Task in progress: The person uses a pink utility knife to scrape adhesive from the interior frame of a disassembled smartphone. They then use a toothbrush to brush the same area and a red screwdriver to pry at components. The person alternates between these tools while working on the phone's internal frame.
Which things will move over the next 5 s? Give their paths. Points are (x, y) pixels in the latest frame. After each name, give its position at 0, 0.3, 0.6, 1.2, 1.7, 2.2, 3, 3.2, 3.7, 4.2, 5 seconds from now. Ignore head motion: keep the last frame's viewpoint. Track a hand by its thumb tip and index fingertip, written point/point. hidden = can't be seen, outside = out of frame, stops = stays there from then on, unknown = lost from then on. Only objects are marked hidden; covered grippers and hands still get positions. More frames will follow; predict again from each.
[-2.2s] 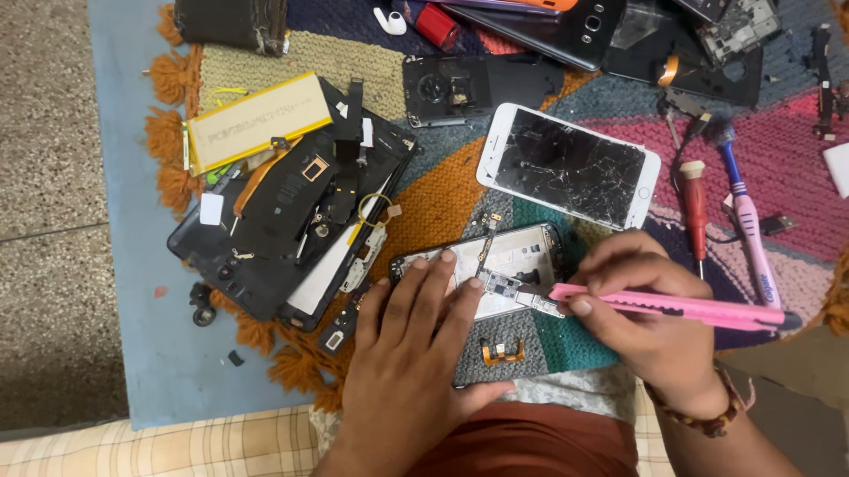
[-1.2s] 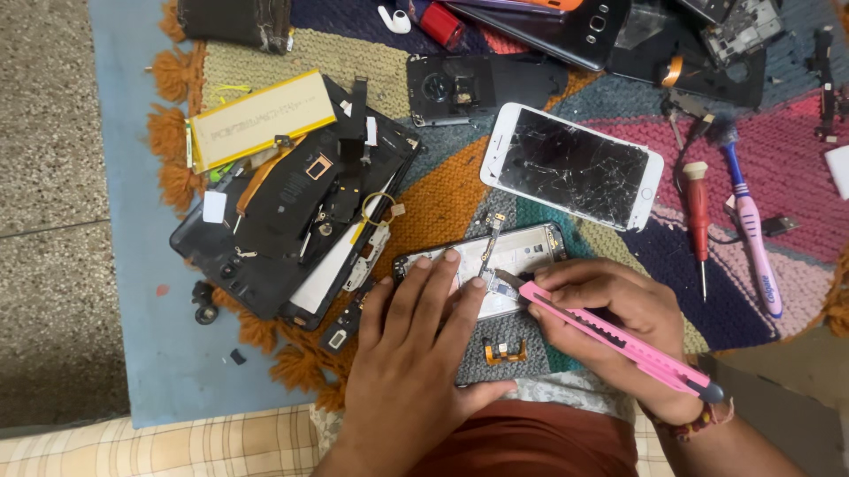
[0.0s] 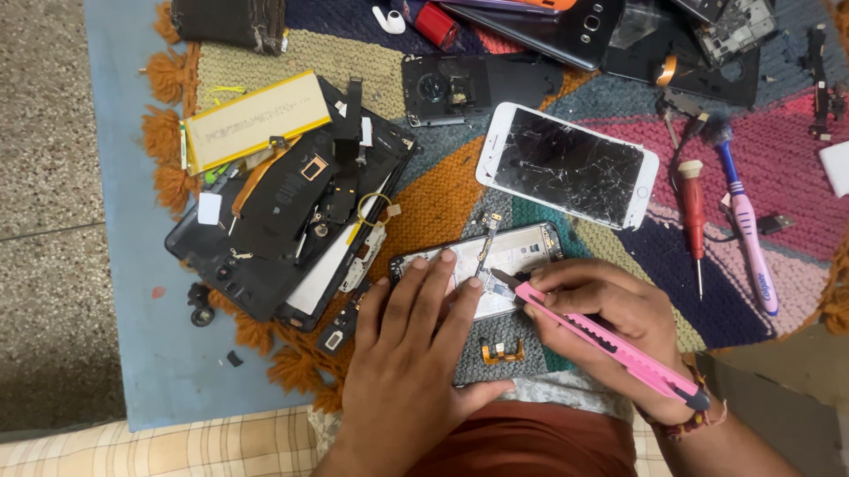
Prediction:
pink utility knife: (605, 341) (605, 342) (603, 345) (602, 345) (601, 343) (603, 343) (604, 349) (602, 347) (630, 338) (662, 384) (651, 359)
right hand: (533, 321)/(550, 316) (530, 324)/(548, 316) (529, 329)/(547, 320) (526, 328)/(544, 319) (527, 330)/(545, 320) (528, 330)/(545, 321) (528, 331)/(545, 324) (526, 329)/(545, 320) (552, 313)/(574, 298) (578, 360)/(599, 348) (571, 337)/(586, 320)

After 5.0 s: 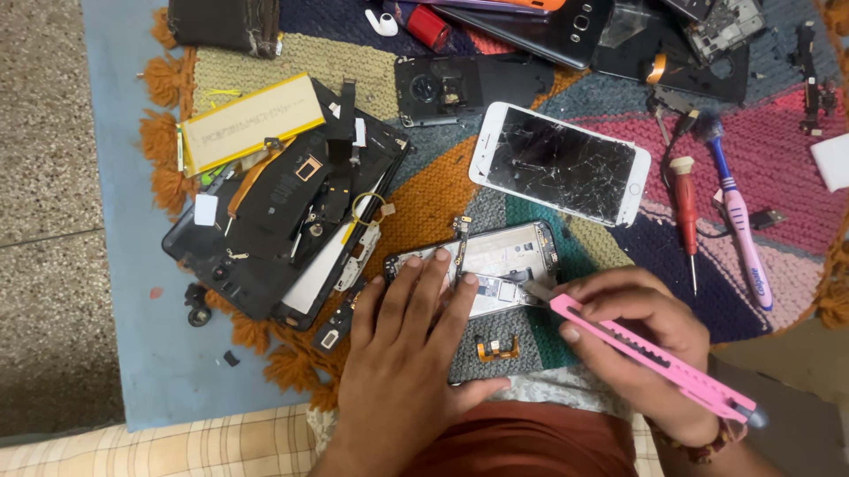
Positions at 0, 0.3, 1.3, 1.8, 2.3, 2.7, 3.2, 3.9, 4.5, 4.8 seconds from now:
pink utility knife: (646, 355) (629, 368) (610, 374) (605, 371) (594, 373) (611, 366) (603, 363) (585, 354) (587, 347) (588, 345)
small circuit board with flex cable: (501, 289) (498, 294) (487, 300) (483, 296) (474, 282) stops
left hand: (501, 395)/(467, 278) (501, 394)/(465, 276) (506, 393)/(463, 275) (507, 393)/(459, 281) (504, 391)/(454, 289) (507, 395)/(453, 283) stops
right hand: (566, 334)/(581, 317) (552, 356)/(563, 335) (529, 362)/(540, 342) (521, 358)/(532, 340) (512, 360)/(524, 341) (529, 347)/(543, 327) (527, 341)/(538, 320) (517, 332)/(519, 310) (520, 327)/(524, 305) (521, 326)/(526, 304)

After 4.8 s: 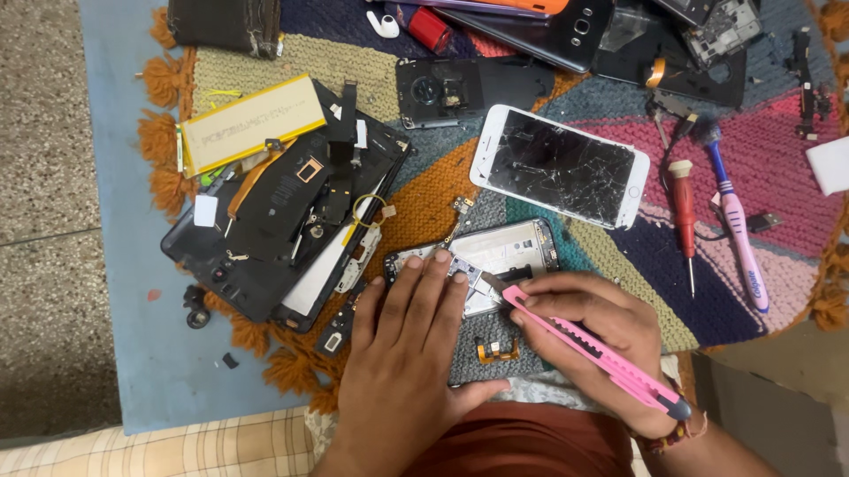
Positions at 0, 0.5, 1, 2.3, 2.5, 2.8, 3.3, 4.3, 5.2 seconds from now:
pink utility knife: (588, 346) (586, 347) (583, 346) (581, 351) (583, 348) (583, 350) (586, 347) (594, 343) (607, 363)
right hand: (521, 328)/(527, 306) (519, 326)/(523, 304) (516, 327)/(521, 306) (516, 334)/(521, 315) (517, 333)/(522, 313) (514, 335)/(520, 316) (518, 331)/(523, 311) (519, 325)/(524, 306) (530, 326)/(543, 319)

